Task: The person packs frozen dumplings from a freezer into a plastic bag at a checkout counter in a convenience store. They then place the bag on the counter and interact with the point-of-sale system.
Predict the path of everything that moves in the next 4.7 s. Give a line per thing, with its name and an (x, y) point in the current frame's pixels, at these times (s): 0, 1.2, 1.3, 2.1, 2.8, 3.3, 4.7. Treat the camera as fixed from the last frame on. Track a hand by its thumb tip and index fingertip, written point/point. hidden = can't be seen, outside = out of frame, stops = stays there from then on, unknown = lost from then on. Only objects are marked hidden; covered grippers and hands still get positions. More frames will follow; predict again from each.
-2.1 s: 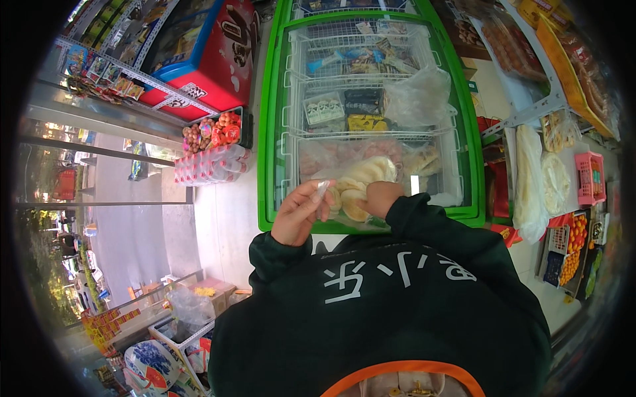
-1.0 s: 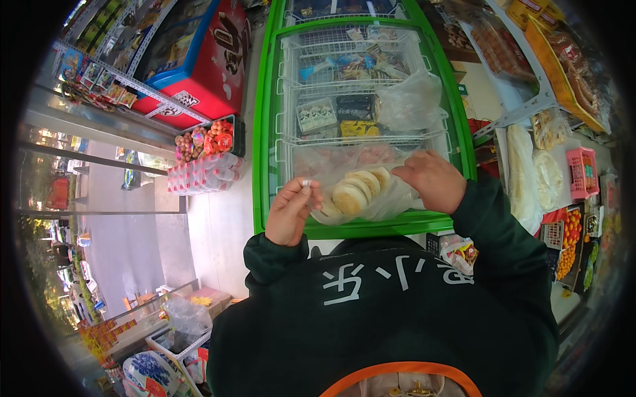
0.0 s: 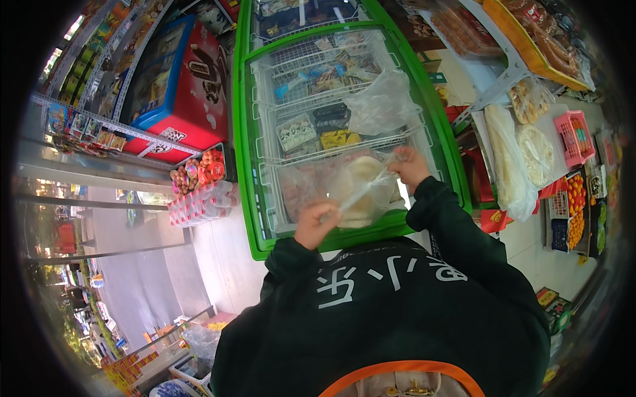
clear bag of round flatbreads: (362, 191) (370, 192) (370, 191) (424, 193) (554, 136) (559, 143) (559, 143)
empty clear plastic bag: (382, 103) (382, 103) (382, 103) (382, 103) (382, 103) (379, 104) (437, 281)
left hand: (339, 210)/(339, 219) (328, 193)/(344, 176) (331, 191)/(346, 173) (387, 186)/(392, 167) (390, 182)/(391, 179) (355, 135)/(345, 104) (432, 269)/(438, 257)
right hand: (387, 164)/(391, 149) (373, 189)/(362, 163) (363, 200)/(355, 168) (436, 194)/(434, 188) (558, 151)/(557, 146) (567, 175)/(574, 168) (475, 299)/(476, 289)

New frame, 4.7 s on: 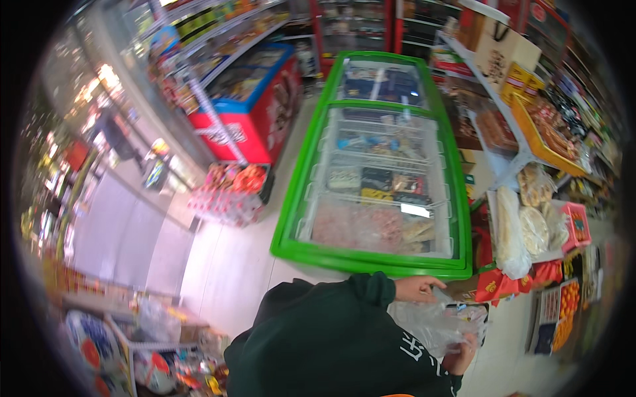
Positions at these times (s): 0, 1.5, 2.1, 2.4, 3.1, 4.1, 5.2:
empty clear plastic bag: (429, 324) (427, 368) (420, 383) (451, 387) outside (552, 378) (575, 350)
left hand: (431, 300)/(438, 294) (399, 373)/(397, 370) (388, 351)/(388, 354) (438, 347)/(437, 348) (608, 253)/(609, 229) (559, 286)/(556, 277) (575, 331)/(569, 330)
right hand: (464, 342)/(466, 335) (464, 360)/(458, 352) (459, 392)/(461, 387) outside unknown

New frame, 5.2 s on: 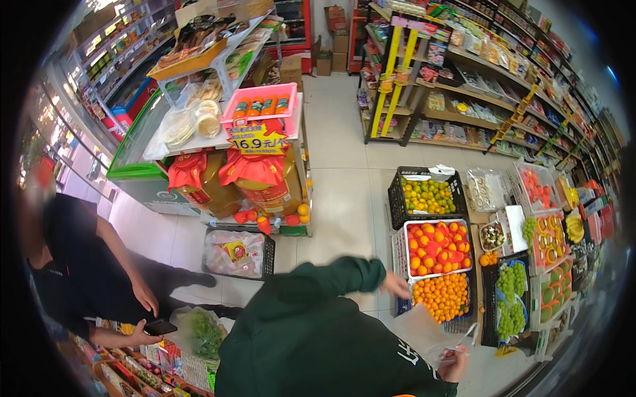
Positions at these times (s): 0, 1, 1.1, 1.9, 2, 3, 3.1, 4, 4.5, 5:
empty clear plastic bag: (427, 335) outside outside outside outside outside outside hidden hidden hidden
left hand: (406, 296)/(405, 292) (513, 323)/(518, 314) (496, 359)/(501, 348) outside outside outside outside unknown
right hand: (460, 351)/(459, 348) outside outside outside outside unknown

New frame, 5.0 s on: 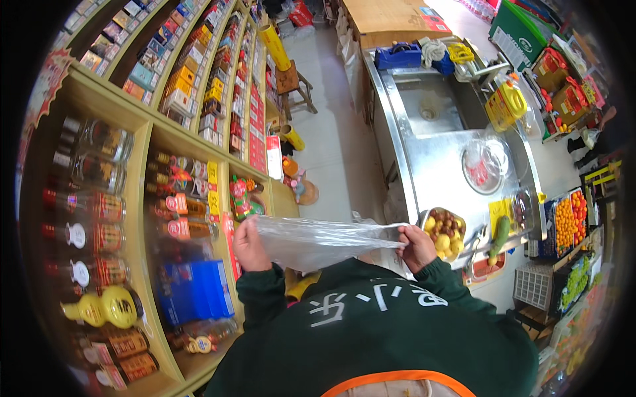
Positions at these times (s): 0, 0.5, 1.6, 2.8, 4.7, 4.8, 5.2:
empty clear plastic bag: (323, 241) (311, 130) (349, 63) (345, 56) (342, 19) (341, 14) (343, 9)
yellow cling film roll: (275, 47) (275, 47) (275, 47) (288, 101) hidden hidden hidden
left hand: (249, 222)/(254, 216) (258, 108)/(264, 106) (265, 40)/(267, 50) (279, 105)/(281, 109) (323, 46)/(332, 50) (324, 43)/(331, 47) (333, 6)/(334, 8)
right hand: (407, 227)/(402, 231) (402, 133)/(399, 133) (363, 37)/(365, 35) (366, 35)/(365, 32) (356, 15)/(354, 19) (355, 10)/(353, 14) (369, 6)/(367, 11)

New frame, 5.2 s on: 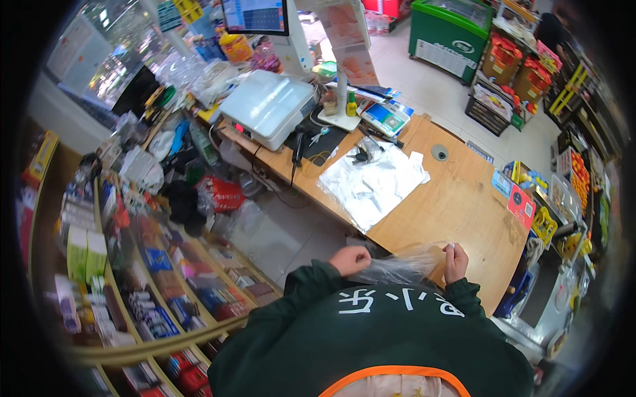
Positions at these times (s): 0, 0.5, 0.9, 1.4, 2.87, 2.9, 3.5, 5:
empty clear plastic bag: (402, 268) (389, 265) (385, 261) (384, 261) (413, 263) (412, 264) (430, 260) (429, 253)
metal binder clip: (360, 155) (360, 155) (350, 147) (346, 151) (360, 146) (360, 145) (354, 140) (343, 149)
left hand: (369, 262)/(368, 261) (363, 177)/(370, 165) (355, 172)/(354, 163) (346, 164)/(342, 151) (357, 150)/(361, 152) (356, 146)/(360, 148) (356, 144)/(356, 138) (392, 217)/(396, 214)
right hand: (449, 246)/(446, 254) (436, 259)/(438, 265) (432, 259)/(435, 264) (428, 262)/(432, 263) (437, 260)/(440, 266) (437, 260)/(440, 266) (445, 260)/(447, 266) (505, 274)/(500, 273)

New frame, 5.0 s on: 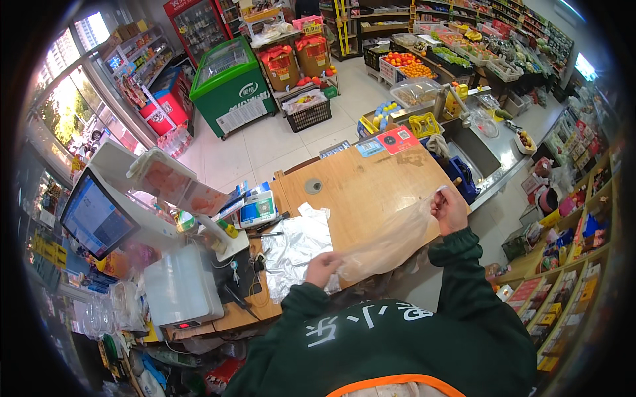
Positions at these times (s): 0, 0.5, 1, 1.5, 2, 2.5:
empty clear plastic bag: (388, 246) (373, 242) (351, 255) (358, 237) (368, 245) (356, 248)
left hand: (339, 261)/(339, 255) (294, 247)/(298, 246) (297, 234)/(300, 234) (310, 243)/(314, 245) (329, 249)/(329, 257) (318, 248)/(312, 247)
right hand: (442, 189)/(439, 193) (455, 200)/(450, 194) (378, 250)/(382, 249) (389, 236)/(388, 241) (393, 253)/(388, 248) (395, 285)/(391, 260)

